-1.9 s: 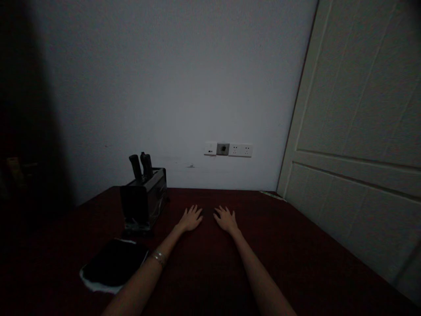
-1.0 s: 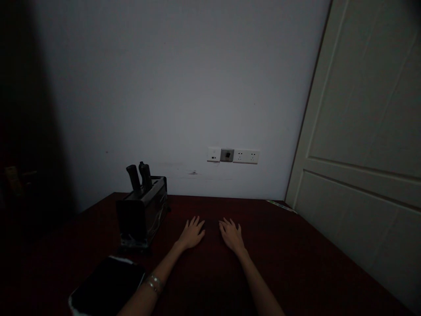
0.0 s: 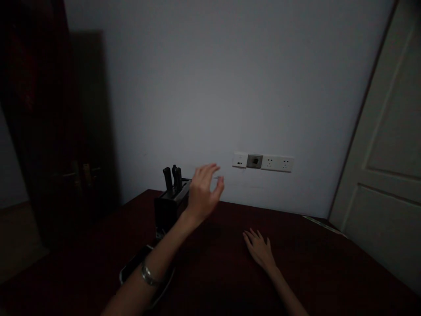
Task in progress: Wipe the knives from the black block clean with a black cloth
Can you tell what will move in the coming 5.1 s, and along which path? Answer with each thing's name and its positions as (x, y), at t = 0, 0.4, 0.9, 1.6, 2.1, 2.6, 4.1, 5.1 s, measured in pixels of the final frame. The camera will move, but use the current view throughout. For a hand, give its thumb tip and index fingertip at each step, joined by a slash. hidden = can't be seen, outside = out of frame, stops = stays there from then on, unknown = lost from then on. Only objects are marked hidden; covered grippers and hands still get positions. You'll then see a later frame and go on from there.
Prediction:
steel cleaver with black handle: (168, 182) (168, 182) (168, 182) (168, 183) (167, 182) (168, 181) (166, 170) (161, 147)
left hand: (222, 179)/(223, 169) (151, 158)/(151, 152) (167, 185)/(171, 178) (170, 185)/(171, 182) (169, 186)/(171, 181) (169, 186)/(172, 182) (168, 158)/(170, 158) (164, 126)/(166, 126)
right hand: (244, 236)/(244, 232) (248, 246)/(243, 236) (250, 251)/(243, 238) (252, 249)/(243, 237) (252, 249)/(243, 238) (249, 247)/(243, 236) (248, 245)/(243, 236) (246, 243)/(243, 236)

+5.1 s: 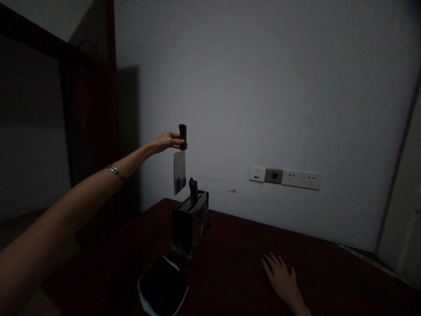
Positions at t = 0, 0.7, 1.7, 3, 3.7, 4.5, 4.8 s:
steel cleaver with black handle: (181, 161) (221, 178) (276, 233) (273, 247) (281, 253) (276, 271) (276, 273)
left hand: (185, 142)/(186, 142) (226, 157)/(228, 155) (283, 236)/(279, 221) (275, 283)/(284, 285) outside (164, 286)/(163, 285) (164, 281)/(162, 285)
right hand: (267, 268)/(263, 259) (284, 230)/(276, 230) (290, 235)/(277, 247) unknown

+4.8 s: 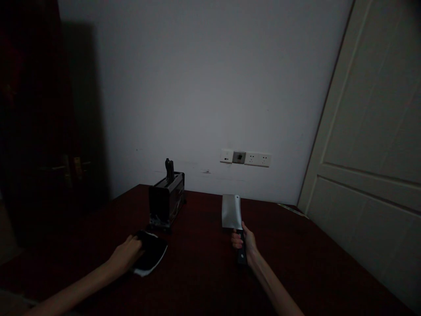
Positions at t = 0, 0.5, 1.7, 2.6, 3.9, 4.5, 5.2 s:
steel cleaver with black handle: (234, 223) (233, 226) (228, 231) stops
black cloth with white edge: (148, 253) (165, 251) (228, 217) (220, 200) (221, 210) (215, 201) (219, 206)
left hand: (143, 248)/(140, 252) (161, 239)/(161, 241) (227, 223)/(234, 220) (233, 216)/(229, 197) (235, 241)/(232, 212) (230, 232)/(225, 202) (234, 239)/(231, 207)
right hand: (240, 224)/(237, 231) (239, 223)/(236, 236) (235, 230)/(229, 243) (233, 229)/(227, 247) (234, 230)/(231, 249) (230, 232)/(223, 254) (231, 231)/(228, 255)

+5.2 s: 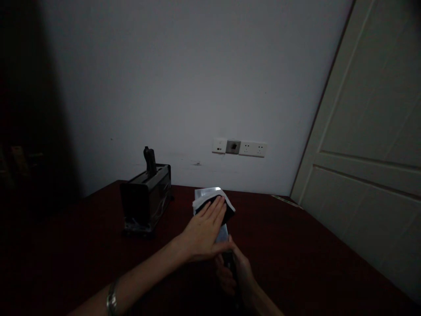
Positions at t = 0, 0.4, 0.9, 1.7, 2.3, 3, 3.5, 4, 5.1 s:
black cloth with white edge: (214, 209) (213, 210) (209, 206) (200, 198) (195, 195) (199, 198) (201, 200) (216, 217) (210, 212)
left hand: (233, 247)/(227, 205) (232, 247)/(227, 206) (230, 242)/(223, 201) (223, 230)/(215, 194) (220, 227)/(210, 189) (225, 234)/(212, 195) (227, 242)/(214, 199) (235, 266)/(230, 215) (224, 226)/(226, 212)

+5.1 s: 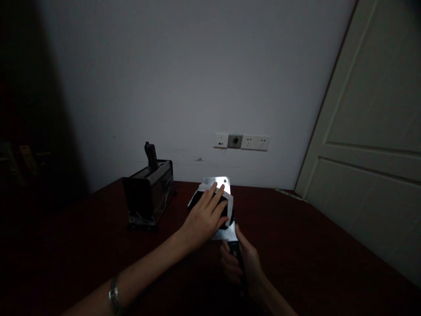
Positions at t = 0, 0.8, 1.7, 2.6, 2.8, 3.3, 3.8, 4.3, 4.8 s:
steel cleaver with black handle: (226, 230) (225, 226) (223, 227) (223, 229) (220, 231) (222, 229) (218, 232) stops
black cloth with white edge: (212, 205) (218, 215) (216, 207) (212, 213) (212, 203) (215, 200) stops
left hand: (226, 218)/(228, 204) (231, 233)/(233, 218) (219, 225)/(230, 214) (211, 232)/(225, 225) (211, 219)/(224, 213) (218, 219)/(230, 210) (216, 213)/(227, 203) stops
right hand: (235, 225)/(229, 252) (235, 223)/(230, 252) (235, 226)/(231, 251) (233, 228)/(230, 252) (231, 230)/(227, 255) (233, 227)/(229, 252) (230, 228)/(226, 256) (231, 228)/(226, 257) (229, 229)/(225, 260)

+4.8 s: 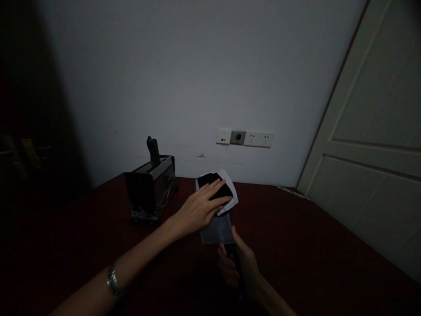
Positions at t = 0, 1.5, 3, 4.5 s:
steel cleaver with black handle: (219, 230) (229, 221) (232, 217) (223, 223)
black cloth with white edge: (217, 193) (224, 197) (229, 211) (214, 195)
left hand: (219, 209)/(232, 200) (226, 214)/(238, 206) (220, 227)/(241, 226) (212, 209)/(226, 205)
right hand: (231, 225)/(227, 254) (238, 220)/(233, 248) (243, 218)/(239, 240) (235, 221)/(232, 247)

